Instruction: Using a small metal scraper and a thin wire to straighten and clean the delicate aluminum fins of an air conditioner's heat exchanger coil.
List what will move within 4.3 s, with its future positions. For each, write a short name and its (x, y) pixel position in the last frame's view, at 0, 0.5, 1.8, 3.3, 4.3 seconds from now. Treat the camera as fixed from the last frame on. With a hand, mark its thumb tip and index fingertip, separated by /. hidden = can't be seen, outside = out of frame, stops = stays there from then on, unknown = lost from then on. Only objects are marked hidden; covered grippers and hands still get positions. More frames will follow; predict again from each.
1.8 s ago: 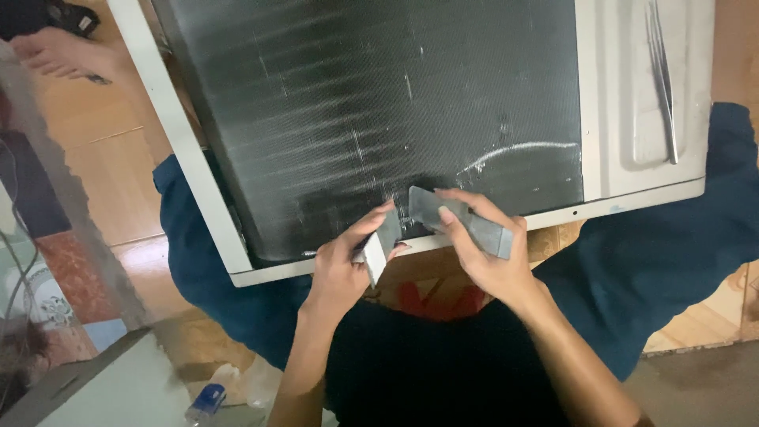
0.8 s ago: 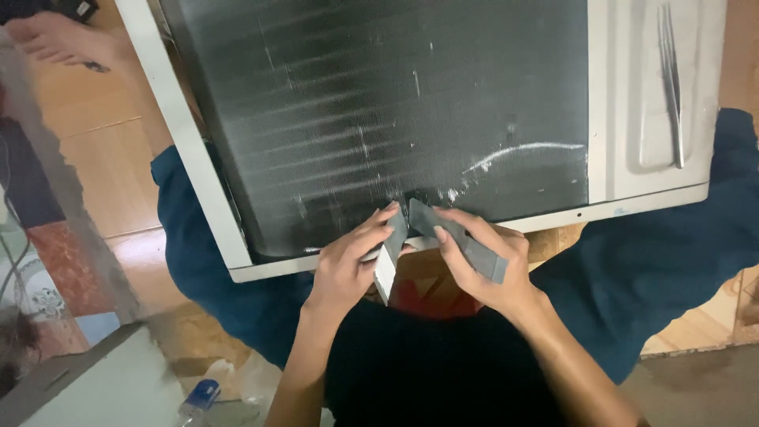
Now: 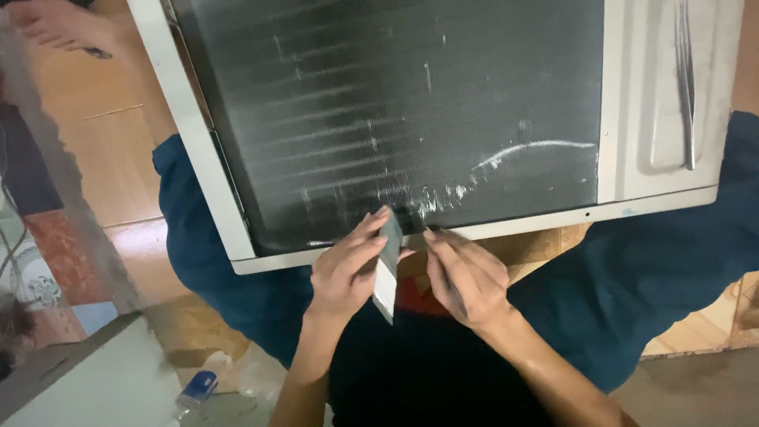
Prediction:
metal scraper with white and blue handle: (388, 261) (391, 254) (318, 193) stops
gray metal scraper: (448, 270) (468, 259) (550, 130) stops
long metal tweezers: (685, 87) (685, 87) (463, 277) (440, 278) (676, 133)
left hand: (379, 237)/(389, 231) (389, 235)/(395, 225) (446, 274)/(443, 252) (447, 270)/(444, 254) (341, 237)/(336, 210)
right hand: (432, 243)/(428, 236) (455, 237)/(456, 226) (469, 308)/(477, 282) (457, 296)/(462, 272) (534, 180)/(577, 180)

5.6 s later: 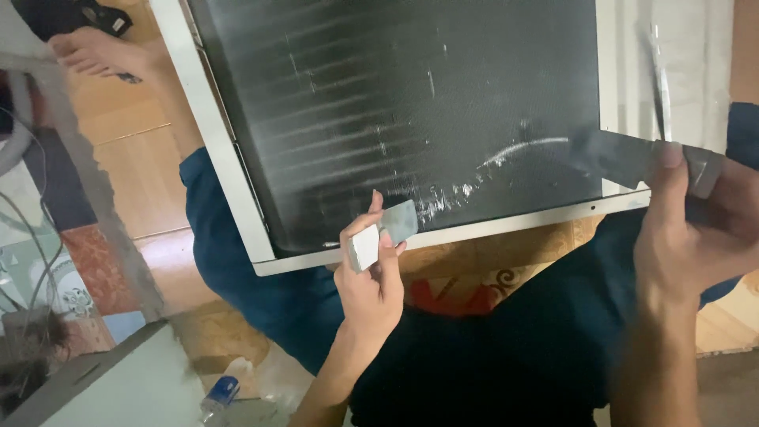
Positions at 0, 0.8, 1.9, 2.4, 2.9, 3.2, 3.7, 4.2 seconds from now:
metal scraper with white and blue handle: (383, 235) (392, 232) (407, 239) (412, 235) stops
gray metal scraper: (646, 160) (621, 164) (455, 220) (456, 215) (449, 214) (446, 208) (454, 226) (468, 214)
left hand: (392, 238)/(379, 215) (401, 243)/(387, 226) (425, 241)/(415, 214) (425, 244)/(411, 205) (420, 240)/(413, 204) stops
right hand: (674, 149)/(693, 163) (646, 150)/(668, 163) (474, 214)/(487, 226) (472, 207)/(488, 226) (457, 207)/(481, 240) (435, 212)/(446, 222) (442, 226)/(455, 244) (450, 214)/(447, 248)

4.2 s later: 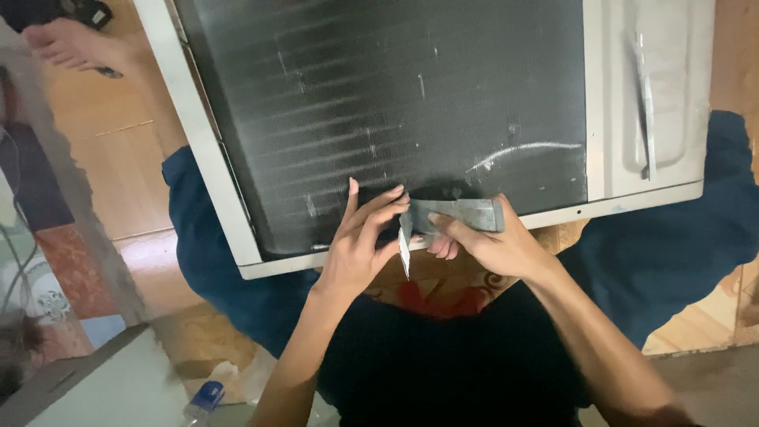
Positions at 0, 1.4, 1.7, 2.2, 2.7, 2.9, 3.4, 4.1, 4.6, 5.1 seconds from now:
gray metal scraper: (455, 215) (477, 199) (476, 201) (470, 203) (451, 201) (445, 199) (438, 197) (454, 196) (456, 201) (454, 207)
right hand: (438, 214)/(436, 248) (455, 205)/(458, 227) (454, 204)/(457, 225) (452, 205)/(452, 223) (434, 199)/(450, 229) (427, 193)/(455, 234) (431, 212)/(424, 207) (436, 199)/(448, 213) (442, 197)/(442, 227) (438, 202)/(447, 230)

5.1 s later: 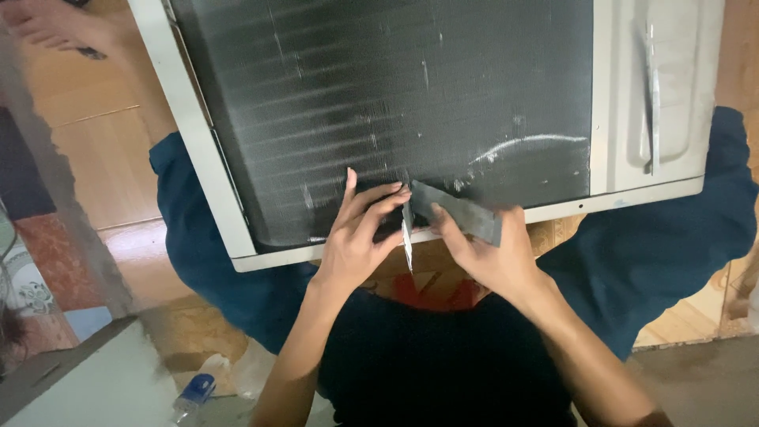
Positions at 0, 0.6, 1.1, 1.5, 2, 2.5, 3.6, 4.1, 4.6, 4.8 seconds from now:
metal scraper with white and blue handle: (407, 231) (410, 235) (407, 228) (405, 227) (409, 228) (407, 234) (353, 233) (376, 216) (379, 221) (380, 222)
gray metal scraper: (455, 212) (449, 213) (455, 214) (449, 216) (450, 212) (462, 215) (536, 184) stops
left hand: (413, 227)/(406, 196) (414, 230)/(408, 196) (413, 227)/(406, 196) (411, 227)/(402, 198) (411, 231)/(407, 198) (408, 232)/(404, 202) (391, 220)/(382, 208) (393, 198)/(399, 201) stops
right hand: (440, 207)/(448, 236) (437, 227)/(428, 220) (442, 219)/(445, 241) (427, 212)/(440, 239) (434, 217)/(419, 203) (440, 221)/(423, 206) (501, 173)/(504, 160) (493, 179)/(496, 165) stops

